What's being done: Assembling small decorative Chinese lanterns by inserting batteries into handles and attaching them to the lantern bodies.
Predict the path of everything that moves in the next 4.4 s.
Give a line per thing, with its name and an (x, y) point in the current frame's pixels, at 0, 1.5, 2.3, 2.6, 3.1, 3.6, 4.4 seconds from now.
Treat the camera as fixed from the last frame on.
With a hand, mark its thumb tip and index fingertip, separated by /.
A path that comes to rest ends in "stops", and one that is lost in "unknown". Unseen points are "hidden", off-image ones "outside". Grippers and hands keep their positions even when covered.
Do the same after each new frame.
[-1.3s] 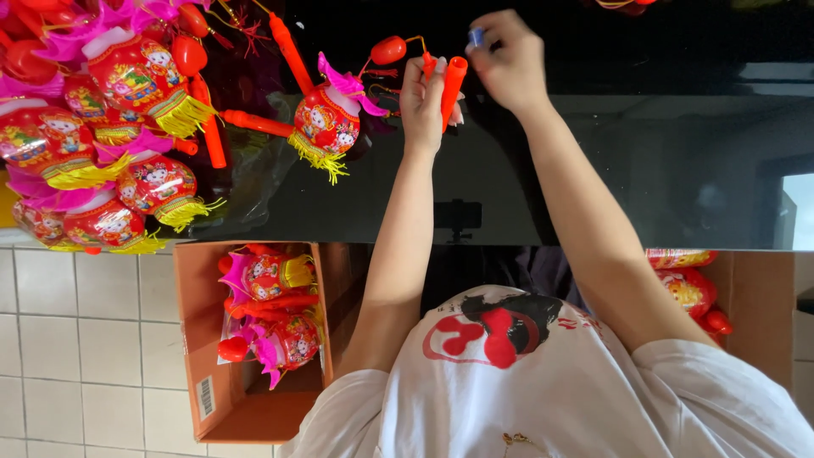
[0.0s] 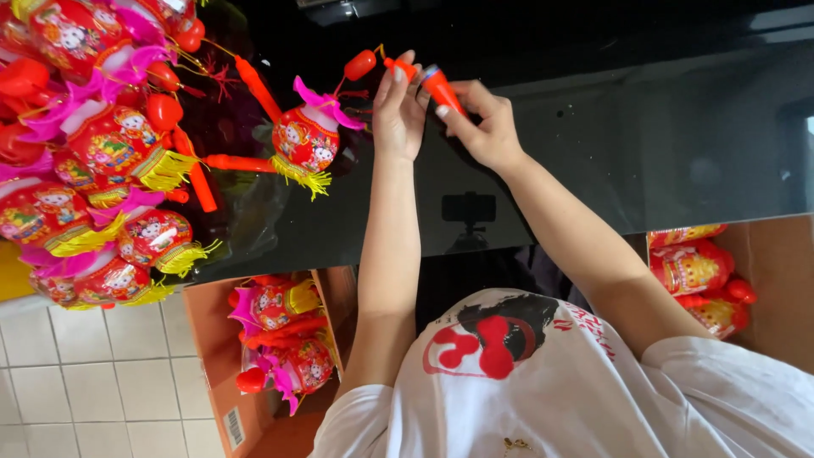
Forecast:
red lantern with pink roof: (305, 139) (311, 130) (311, 127) (313, 125) (332, 112) (368, 88) (425, 141)
red tube handle: (444, 97) (447, 103) (446, 101) (464, 121) (487, 99) (493, 85) (492, 122)
left hand: (400, 72)/(410, 55) (425, 85)/(423, 67) (426, 89)/(423, 71) (431, 100)/(437, 79) (447, 118)/(442, 87) (406, 109)/(350, 59) (389, 127)/(415, 89)
right hand: (442, 106)/(443, 89) (435, 120)/(452, 95) (437, 110)/(440, 96) (460, 102)/(434, 131) (476, 88)/(457, 86) (494, 55)/(469, 74) (507, 121)/(476, 134)

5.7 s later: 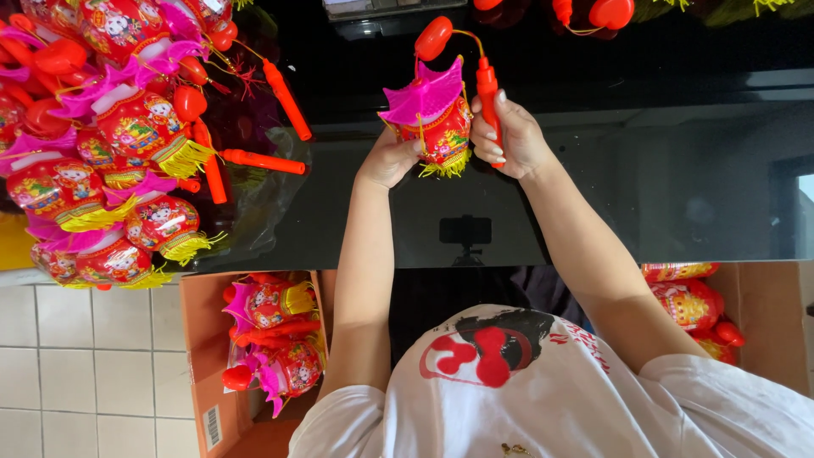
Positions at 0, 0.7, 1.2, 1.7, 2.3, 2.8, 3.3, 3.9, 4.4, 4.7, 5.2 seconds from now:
red lantern with pink roof: (435, 129) (435, 129) (435, 131) (435, 133) (456, 180) (468, 223) (480, 228) (417, 162) (361, 157) stops
red tube handle: (491, 120) (490, 121) (492, 119) (491, 122) (505, 157) (518, 201) (516, 181) (515, 165) (514, 162) (518, 147) (504, 131)
left hand: (423, 144)/(434, 106) (428, 145)/(434, 107) (427, 149)/(435, 108) (421, 147)/(438, 111) (467, 198)/(465, 153) (468, 236)/(485, 245) (467, 261)/(473, 206) (438, 162)/(403, 163) (503, 183)/(497, 186) (509, 121)/(510, 103) (475, 117)/(479, 96)
right hand: (500, 93)/(475, 111) (500, 92)/(473, 110) (501, 95)/(474, 109) (499, 105)/(473, 121) (494, 171)/(490, 150) (530, 260)/(502, 240) (526, 221)/(510, 204) (514, 132)/(491, 124) (512, 143)/(496, 133) (522, 144)/(511, 116) (523, 140)/(521, 125)

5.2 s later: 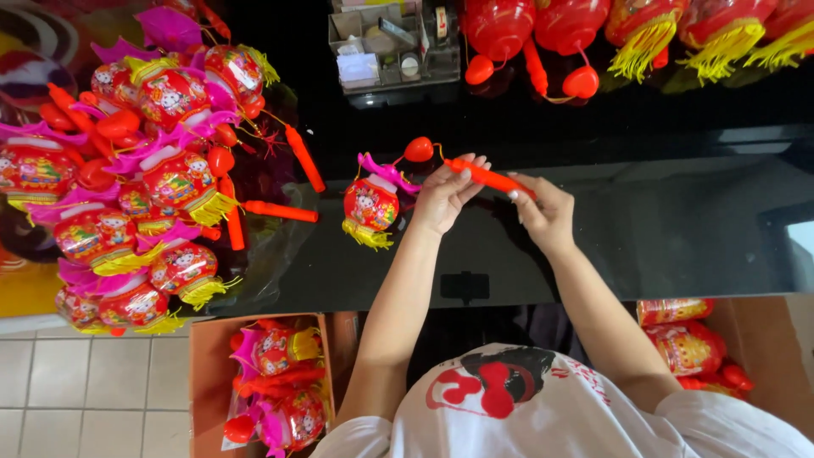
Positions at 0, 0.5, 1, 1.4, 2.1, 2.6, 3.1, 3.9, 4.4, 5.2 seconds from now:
red tube handle: (496, 182) (497, 182) (498, 181) (499, 184) (492, 182) (494, 185) (494, 187) (462, 177) (501, 165) (477, 166)
blue and white battery: hidden hidden hidden hidden hidden hidden hidden (434, 189) (416, 184) (450, 126)
blue and white battery: hidden hidden hidden hidden hidden hidden hidden hidden (462, 184) (467, 164)
left hand: (470, 170)/(472, 153) (464, 169)/(467, 152) (461, 168)/(465, 152) (463, 169)/(468, 153) (462, 167)/(466, 151) (458, 164)/(467, 150) (453, 163)/(463, 152) (444, 153)/(460, 155) (440, 152)/(453, 153) (447, 146)/(455, 142)
right hand: (513, 189)/(510, 177) (512, 190)/(518, 184) (511, 193)/(522, 183) (512, 192)/(513, 182) (516, 192)/(518, 182) (504, 198)/(518, 187) (505, 200)/(510, 186) (456, 173)/(459, 150) (478, 140)/(476, 124) (460, 174)/(462, 146)

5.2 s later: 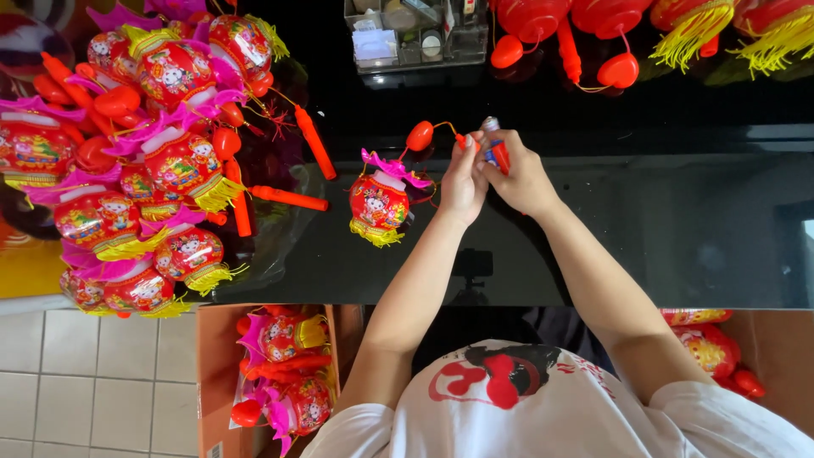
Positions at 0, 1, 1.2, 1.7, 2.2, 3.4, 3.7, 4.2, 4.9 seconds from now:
red lantern with pink roof: (379, 201) (379, 201) (379, 201) (371, 195) (365, 194) stops
red tube handle: (501, 158) hidden hidden (550, 149) (515, 167) (493, 166) (499, 170) stops
blue and white battery: (490, 155) (629, 100) (568, 112) hidden hidden hidden hidden hidden (487, 140)
left hand: (470, 135)/(479, 131) (472, 138)/(484, 127) (475, 137)/(486, 129) (471, 139)/(477, 128) (460, 139)/(467, 130) stops
right hand: (481, 166)/(486, 136) (624, 98)/(641, 95) (568, 118)/(579, 113) (546, 115)/(540, 112) (510, 182)/(520, 167) (500, 181)/(503, 171) (505, 182)/(509, 172) (509, 179)/(519, 180) (500, 178)/(519, 173)

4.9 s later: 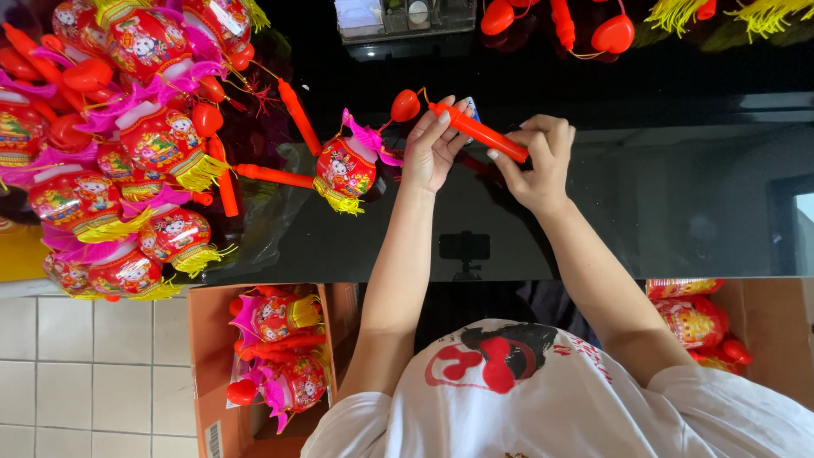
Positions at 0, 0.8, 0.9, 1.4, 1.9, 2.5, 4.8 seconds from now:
red lantern with pink roof: (346, 167) (345, 168) (344, 166) (357, 171) (370, 291) outside (300, 438)
red tube handle: (491, 139) (493, 141) (494, 136) (494, 144) (444, 231) outside hidden
left hand: (448, 116)/(451, 97) (460, 124)/(461, 101) (462, 128)/(462, 104) (485, 221)/(469, 170) (427, 298)/(335, 260) outside (114, 186)/(40, 158)
right hand: (490, 148)/(509, 142) (484, 148)/(499, 133) (489, 143)/(499, 133) (513, 147)/(504, 144) (452, 234)/(415, 227) (240, 450)/(223, 439) (373, 186)/(372, 156)

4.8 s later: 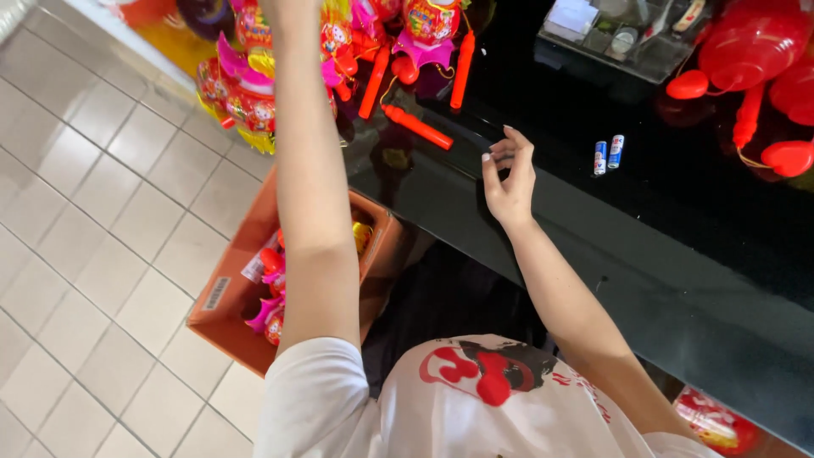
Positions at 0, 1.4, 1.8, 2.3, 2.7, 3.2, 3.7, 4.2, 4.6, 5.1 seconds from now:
red lantern with pink roof and handle: hidden (620, 177) (618, 184) (607, 187) (609, 190) (627, 215) (625, 193) (597, 165) (570, 167) (568, 185)
left hand: (337, 10)/outside (610, 170)/(613, 100) (622, 148)/(638, 117) (585, 91)/(584, 101) (571, 130)/(566, 136) (627, 162)/(635, 157) (577, 164)/(591, 127) (585, 202)/(585, 139) (537, 193)/(561, 153) (549, 201)/(584, 157)
right hand: (488, 156)/(507, 129) (576, 207)/(607, 154) (565, 204)/(626, 171) (560, 209)/(617, 169) (563, 216)/(612, 172) (600, 205)/(646, 153) (599, 223)/(640, 167) (654, 176)/(637, 177) (646, 174)/(639, 179) (639, 179)/(639, 165)

